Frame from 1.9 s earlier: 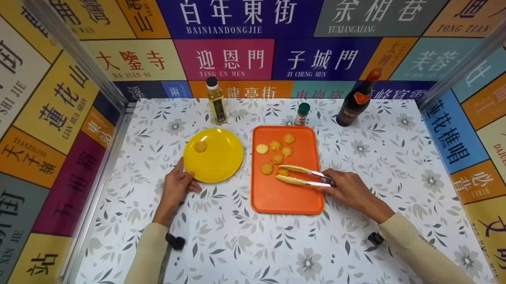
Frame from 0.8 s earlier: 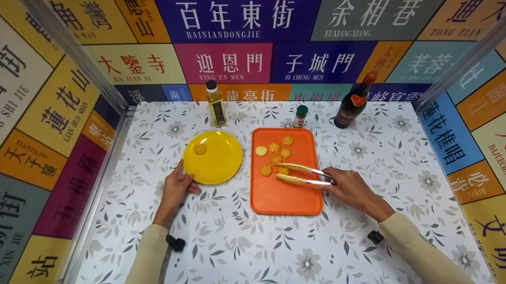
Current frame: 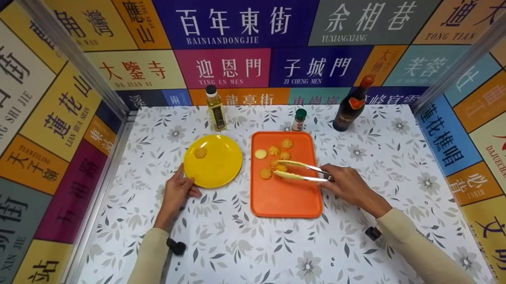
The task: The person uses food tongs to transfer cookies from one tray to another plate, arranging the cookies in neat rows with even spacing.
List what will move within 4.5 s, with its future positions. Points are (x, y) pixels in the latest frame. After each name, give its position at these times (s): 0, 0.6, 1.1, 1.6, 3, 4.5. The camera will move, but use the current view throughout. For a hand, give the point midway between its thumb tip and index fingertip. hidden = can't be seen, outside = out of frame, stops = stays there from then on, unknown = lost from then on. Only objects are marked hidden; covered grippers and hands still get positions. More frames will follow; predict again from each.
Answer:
metal tongs with yellow tips: (305, 172) (303, 166) (300, 164) (297, 161) (280, 159) (266, 152)
golden star-shaped swirl cookie: (281, 168) (279, 163) (276, 160) (272, 157) (254, 156) (243, 151)
right hand: (323, 174) (320, 169) (316, 166) (313, 164) (295, 160) (282, 152)

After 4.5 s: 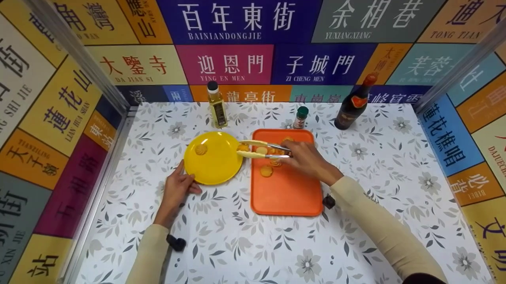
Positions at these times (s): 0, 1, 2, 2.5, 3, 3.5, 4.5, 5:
metal tongs with yellow tips: (267, 150) (259, 147) (251, 146) (248, 146) (242, 146) (240, 146) (235, 148) (234, 147)
golden star-shaped swirl cookie: (244, 148) (235, 146) (229, 145) (225, 146) (220, 146) (218, 146) (215, 148) (213, 148)
right hand: (283, 150) (274, 147) (267, 146) (262, 145) (257, 146) (254, 146) (249, 147) (247, 146)

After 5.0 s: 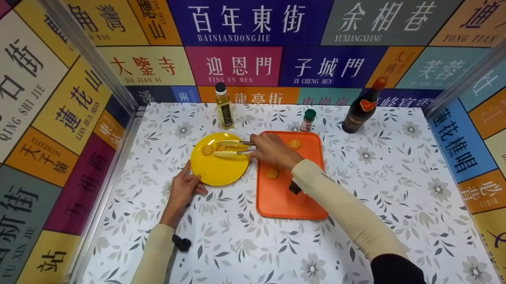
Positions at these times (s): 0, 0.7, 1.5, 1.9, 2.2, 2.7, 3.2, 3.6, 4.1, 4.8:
metal tongs with yellow tips: (240, 149) (241, 150) (247, 148) (256, 147) (263, 147) (272, 149) (281, 150) (287, 156) (295, 159) (306, 162)
right hand: (254, 148) (254, 149) (263, 150) (273, 150) (278, 150) (289, 152) (297, 153) (301, 159) (310, 164) (320, 165)

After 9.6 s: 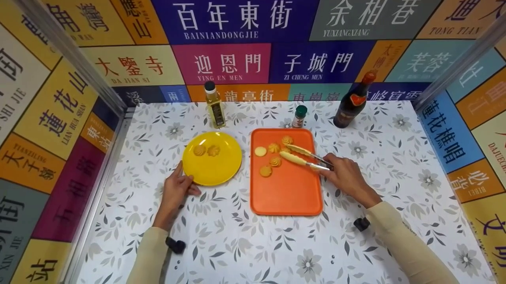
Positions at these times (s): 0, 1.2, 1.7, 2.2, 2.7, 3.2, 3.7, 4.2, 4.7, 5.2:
metal tongs with yellow tips: (309, 159) (308, 158) (312, 157) (310, 156) (300, 154) (291, 151) (282, 150) (274, 148) (266, 148) (259, 148)
golden swirl cookie: (285, 151) (284, 150) (289, 149) (286, 147) (275, 146) (267, 146) (259, 146) (250, 145) (242, 147) (235, 146)
right hand: (324, 163) (323, 161) (326, 161) (325, 160) (315, 158) (307, 155) (299, 152) (289, 150) (281, 148) (274, 149)

